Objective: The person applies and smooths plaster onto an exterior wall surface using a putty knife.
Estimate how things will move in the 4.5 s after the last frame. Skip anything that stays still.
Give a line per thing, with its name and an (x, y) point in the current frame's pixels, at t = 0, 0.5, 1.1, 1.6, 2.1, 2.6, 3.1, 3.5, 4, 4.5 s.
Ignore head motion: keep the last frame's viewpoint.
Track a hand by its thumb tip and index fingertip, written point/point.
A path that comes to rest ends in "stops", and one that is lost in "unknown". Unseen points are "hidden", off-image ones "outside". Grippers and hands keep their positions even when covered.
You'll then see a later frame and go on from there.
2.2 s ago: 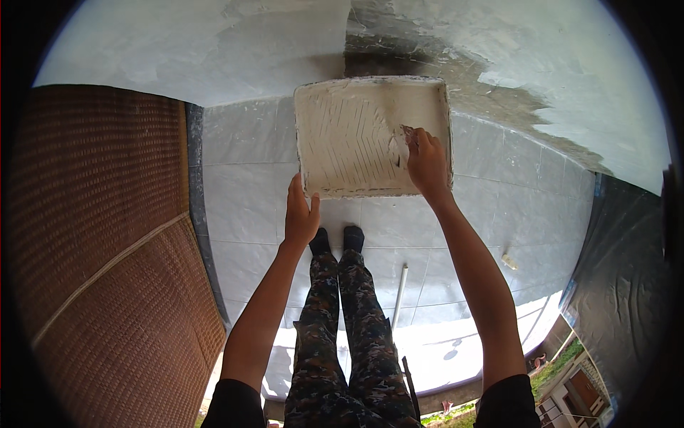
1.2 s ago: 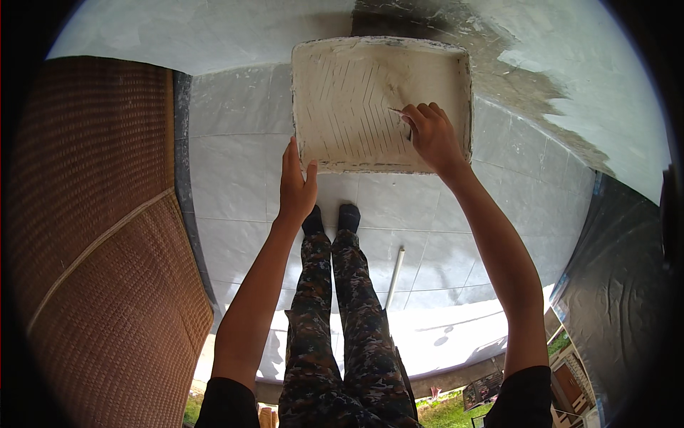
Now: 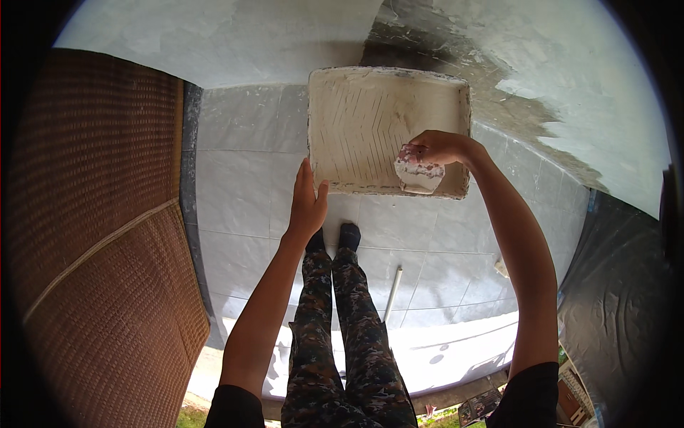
plaster-coated red putty knife: (419, 171) (454, 163) hidden hidden hidden hidden hidden hidden hidden hidden
left hand: (324, 182)/(306, 158) (289, 157)/(277, 122) unknown
right hand: (409, 164)/(405, 155) (471, 152)/(449, 137) unknown

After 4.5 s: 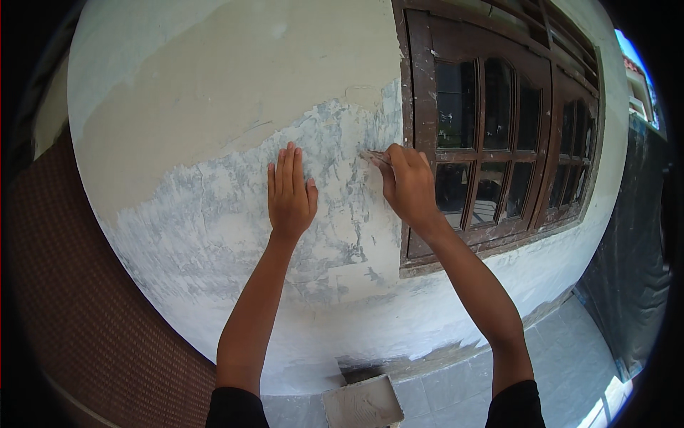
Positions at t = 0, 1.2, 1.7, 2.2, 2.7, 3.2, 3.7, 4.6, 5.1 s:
plaster-coated red putty knife: (376, 158) (416, 99) (425, 90) (438, 100) (432, 109) (403, 97) (417, 94) (423, 95) (429, 92)
right hand: (382, 162)/(388, 160) (416, 87)/(423, 89) (422, 78)/(428, 79) (437, 85)/(437, 89) (433, 94)/(431, 96) (415, 82)/(414, 81) (419, 81)/(421, 81) (419, 79)/(424, 80) (429, 78)/(429, 78)

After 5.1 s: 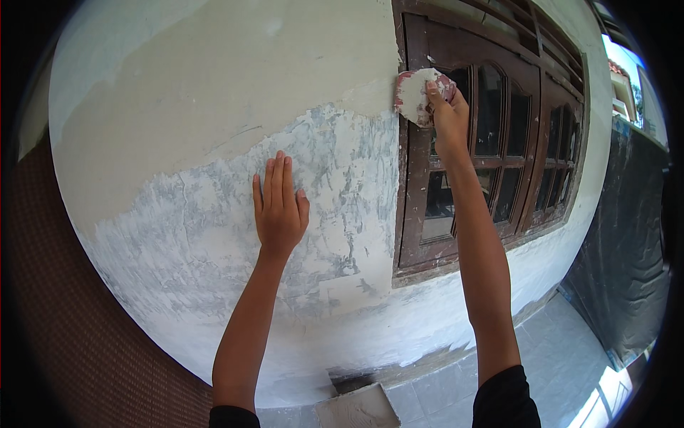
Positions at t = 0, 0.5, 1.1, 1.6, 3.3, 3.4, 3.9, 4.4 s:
plaster-coated red putty knife: (422, 97) (400, 98) (419, 93) (410, 99) (383, 103) (402, 105) (404, 102) (422, 95)
right hand: (424, 83)/(423, 83) (406, 84)/(410, 83) (422, 81)/(421, 81) (415, 83)/(418, 85) (388, 90)/(397, 87) (401, 94)/(409, 91) (408, 88)/(413, 90) (419, 83)/(424, 86)

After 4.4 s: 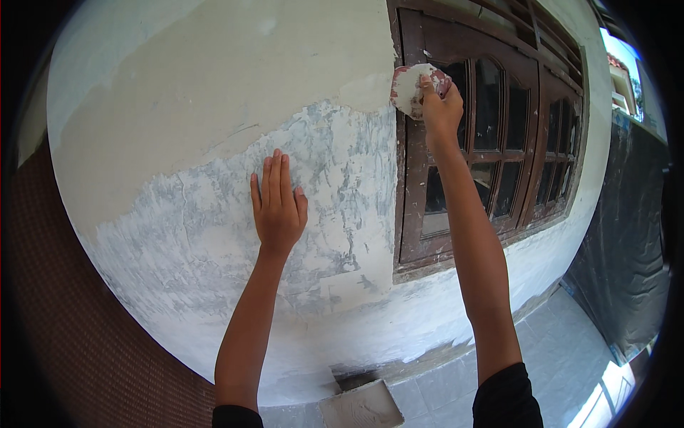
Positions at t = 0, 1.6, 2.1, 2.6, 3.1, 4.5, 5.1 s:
plaster-coated red putty knife: (419, 91) (416, 116) (413, 110) (409, 93) (404, 99) (408, 96) (403, 92)
right hand: (416, 79)/(421, 81) (415, 101)/(413, 99) (416, 96)/(413, 93) (413, 80)/(413, 78) (414, 85)/(416, 84) (416, 81)/(422, 82) (414, 78)/(418, 79)

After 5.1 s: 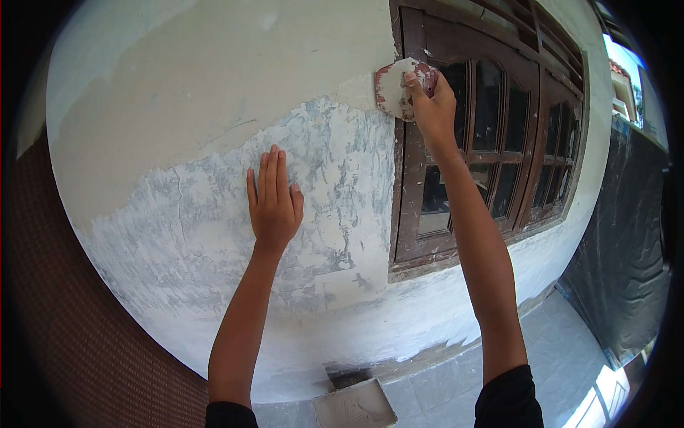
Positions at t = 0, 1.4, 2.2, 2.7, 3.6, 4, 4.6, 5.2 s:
plaster-coated red putty knife: (403, 89) (425, 90) (415, 86) (406, 79) (410, 91) (417, 85) (427, 89) (419, 88)

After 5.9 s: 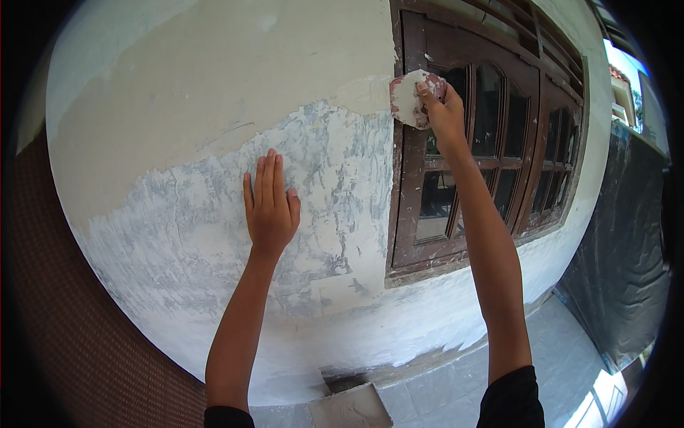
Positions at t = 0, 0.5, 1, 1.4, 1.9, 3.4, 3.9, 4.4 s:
plaster-coated red putty knife: (417, 98) (418, 96) (417, 97) (418, 100) (392, 98) (425, 105) (413, 97) (438, 98)
right hand: (419, 84)/(420, 85) (422, 82)/(423, 82) (419, 83)/(421, 83) (421, 84)/(420, 84) (403, 85)/(408, 84) (425, 89)/(426, 91) (415, 84)/(421, 83) (433, 81)/(433, 81)

